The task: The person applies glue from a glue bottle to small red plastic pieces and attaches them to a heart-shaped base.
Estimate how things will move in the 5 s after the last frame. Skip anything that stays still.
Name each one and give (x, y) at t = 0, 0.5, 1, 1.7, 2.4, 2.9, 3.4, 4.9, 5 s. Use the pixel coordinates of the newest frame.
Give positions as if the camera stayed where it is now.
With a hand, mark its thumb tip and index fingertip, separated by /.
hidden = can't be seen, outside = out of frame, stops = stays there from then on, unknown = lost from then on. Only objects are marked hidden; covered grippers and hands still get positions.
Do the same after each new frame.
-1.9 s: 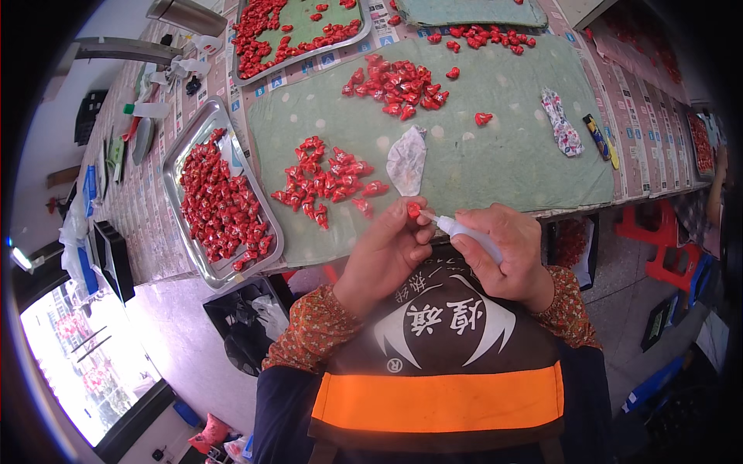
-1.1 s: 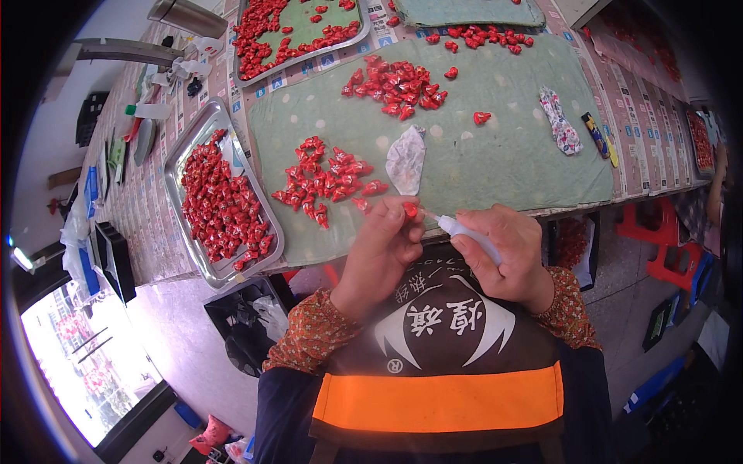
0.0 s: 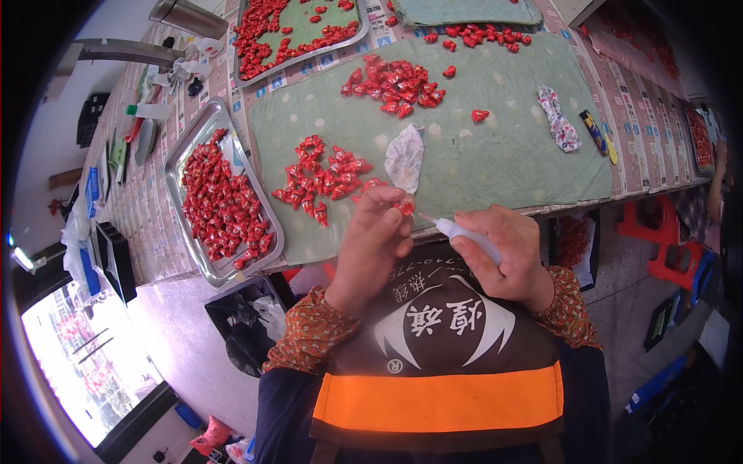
white glue bottle: (470, 240) (480, 202) (447, 184) (449, 177) stops
red cone-shaped plastic piece: (405, 208) (402, 205) (396, 201) (392, 199) (397, 195) (411, 196) (414, 205) (426, 232) (426, 232)
small red heart-shaped piece: hidden hidden hidden hidden (467, 92) (416, 198) (420, 207) (432, 231) (432, 231)
left hand: (394, 214)/(395, 194) (391, 214)/(388, 192) (380, 203)/(388, 190) (371, 194)/(391, 187) (376, 191)/(397, 185) (391, 190)/(411, 189) (400, 205)/(407, 203) (416, 232)/(419, 223) (416, 232)/(419, 223)
right hand: (457, 242)/(463, 221) (468, 210)/(475, 189) (449, 188)/(457, 172) (488, 82)/(488, 75) (473, 99)/(478, 94) (425, 210)/(426, 193) (425, 214)/(428, 206) (440, 229)/(447, 227) (440, 229)/(447, 227)

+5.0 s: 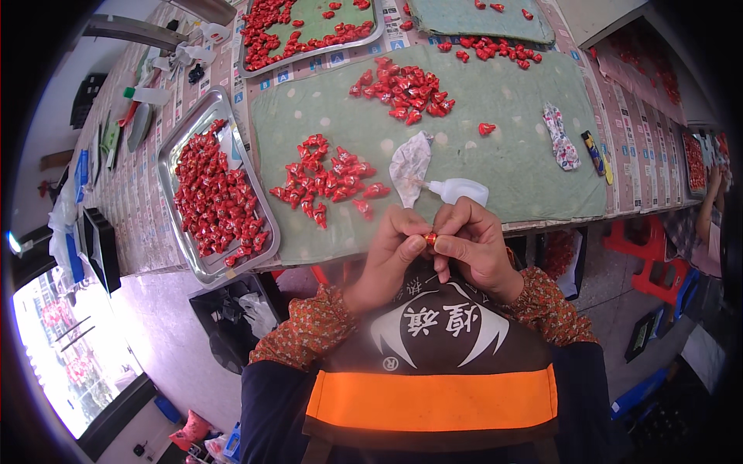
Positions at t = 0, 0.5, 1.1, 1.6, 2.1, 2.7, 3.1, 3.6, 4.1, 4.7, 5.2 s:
white glue bottle: (462, 191) (462, 191) (462, 191) (462, 191) (467, 192) (473, 192) (476, 204) (478, 211) (472, 211) (478, 185) (512, 172)
red cone-shaped plastic piece: (486, 129) (486, 129) (486, 129) (486, 129) (442, 148) (384, 176) (393, 195) (406, 191) (410, 200) (474, 251) (468, 235)
left hand: (417, 240)/(420, 231) (416, 238)/(418, 229) (322, 163)/(319, 161) (407, 141)/(396, 127) (484, 128)/(479, 117) (367, 156)/(392, 150) (376, 182)/(400, 174) (392, 192)/(409, 181) (403, 208)/(407, 187) (411, 213)/(416, 197) (465, 254)/(476, 249)
right hand: (441, 239)/(448, 236) (440, 238)/(448, 235) (447, 217)/(440, 216) (459, 213)/(462, 197) (454, 214)/(444, 182) (471, 206)/(466, 167) (467, 212)/(467, 173) (465, 221)/(466, 184) (461, 221)/(461, 185) (479, 186)/(470, 157) (520, 170)/(505, 145)

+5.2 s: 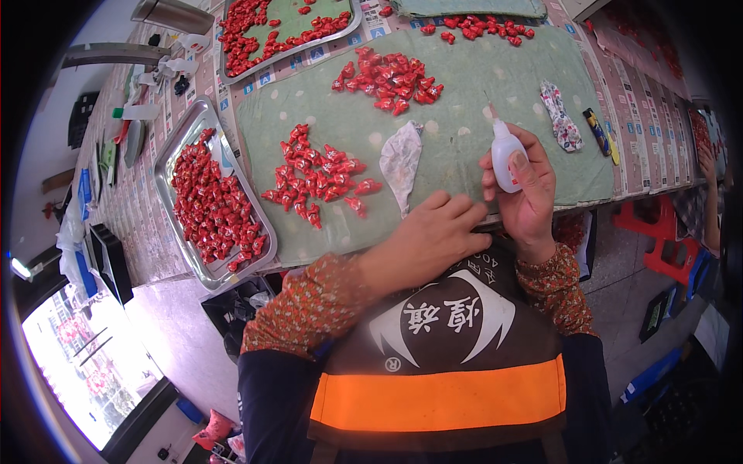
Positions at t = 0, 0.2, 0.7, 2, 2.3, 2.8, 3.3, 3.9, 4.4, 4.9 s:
white glue bottle: (507, 159) (511, 161) (516, 159) (470, 220) (468, 235) (462, 240) stops
red cone-shaped plastic piece: (466, 227) (463, 220) (454, 201) (400, 194) (396, 192) (398, 199) stops
left hand: (466, 246)/(477, 240) (476, 246)/(481, 240) (460, 217)/(462, 210) (380, 190)/(395, 179) (376, 193)/(394, 182) (381, 199)/(399, 189) (385, 203)/(399, 194) (386, 206)/(402, 198) (385, 205)/(400, 203) (383, 205)/(389, 196)
right hand: (518, 155)/(501, 129) (523, 156)/(508, 130) (528, 154)/(514, 130) (455, 232)/(462, 195) (450, 249)/(456, 213) (446, 250)/(450, 222) stops

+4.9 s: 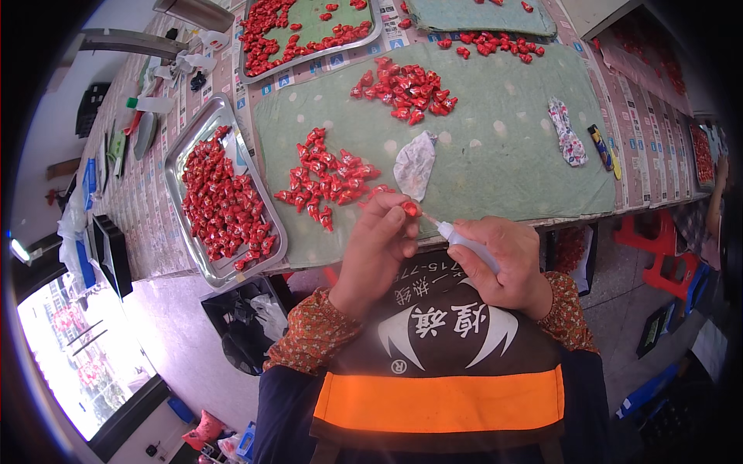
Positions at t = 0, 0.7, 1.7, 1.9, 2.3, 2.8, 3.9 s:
white glue bottle: (470, 245) (470, 245) (462, 190) stops
red cone-shaped plastic piece: (411, 209) (409, 211) (383, 205) (386, 205) (394, 208) (402, 195) (427, 218)
small red heart-shaped piece: (462, 52) (462, 52) (462, 52) (462, 52) (465, 47) (446, 106) (422, 222)
left hand: (395, 211)/(401, 203) (399, 218)/(396, 203) (366, 205)/(380, 193) (368, 204)/(380, 194) (377, 206)/(391, 196) (387, 197)/(403, 188) (414, 221)/(420, 213)
right hand: (456, 253)/(462, 228) (456, 252)/(460, 230) (465, 189)/(472, 169) (484, 126)/(487, 114) (473, 53)/(469, 45) (468, 116)/(468, 106) (441, 228)/(442, 221)

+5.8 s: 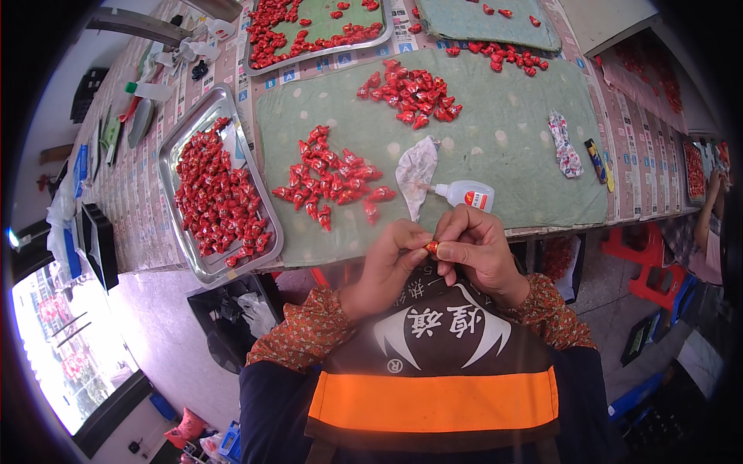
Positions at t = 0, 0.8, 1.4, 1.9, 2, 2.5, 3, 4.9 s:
white glue bottle: (468, 195) (468, 195) (468, 195) (468, 195) (468, 195) (468, 195) (464, 195) (477, 248)
red cone-shaped plastic piece: (428, 247) (424, 254) (426, 256) (359, 173) hidden hidden hidden hidden
small red heart-shaped piece: (434, 247) (430, 254) (431, 258) (369, 173) hidden hidden hidden hidden
left hand: (422, 253)/(422, 243) (418, 260)/(417, 249) (419, 260)/(420, 250) (361, 182)/(360, 169) (340, 160)/(336, 148) (354, 124)/(351, 108) (388, 98)/(391, 85) (403, 210)/(418, 200)
right hand: (442, 247)/(450, 244) (435, 261)/(443, 254) (436, 263)/(444, 258) (449, 232)/(446, 224) (451, 230)/(447, 223) (479, 211)/(482, 201) (465, 215)/(461, 180) (459, 255)/(470, 230)

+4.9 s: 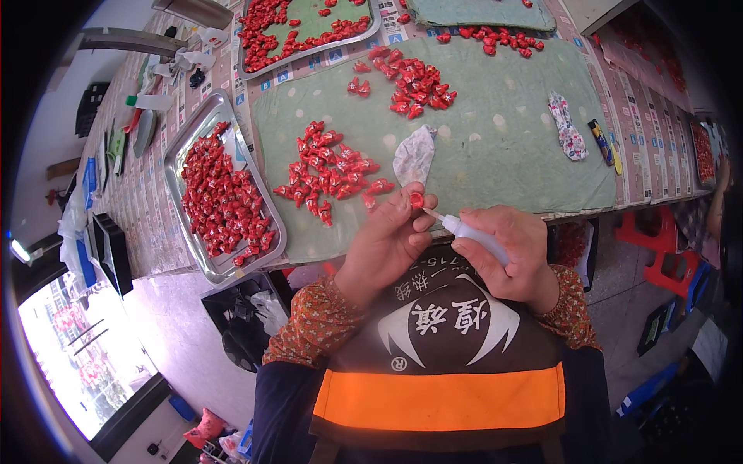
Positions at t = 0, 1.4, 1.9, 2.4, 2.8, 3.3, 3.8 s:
white glue bottle: (476, 237) (476, 233) (477, 235) (474, 236) (484, 224) (465, 186) (472, 182)
red cone-shaped plastic piece: (417, 201) (417, 205) (414, 202) (412, 203) (404, 197) (386, 188) (396, 186)
left hand: (401, 202)/(416, 191) (403, 205)/(416, 195) (402, 206)/(405, 191) (405, 210)/(401, 193) (395, 204)/(396, 186) (368, 192)/(384, 177) (377, 188)/(392, 176)
right hand: (459, 245)/(468, 219) (459, 239)/(469, 216) (460, 241)/(469, 216) (459, 243)/(467, 219) (463, 233)/(477, 207) (457, 192)/(471, 171) (507, 60)/(507, 54)

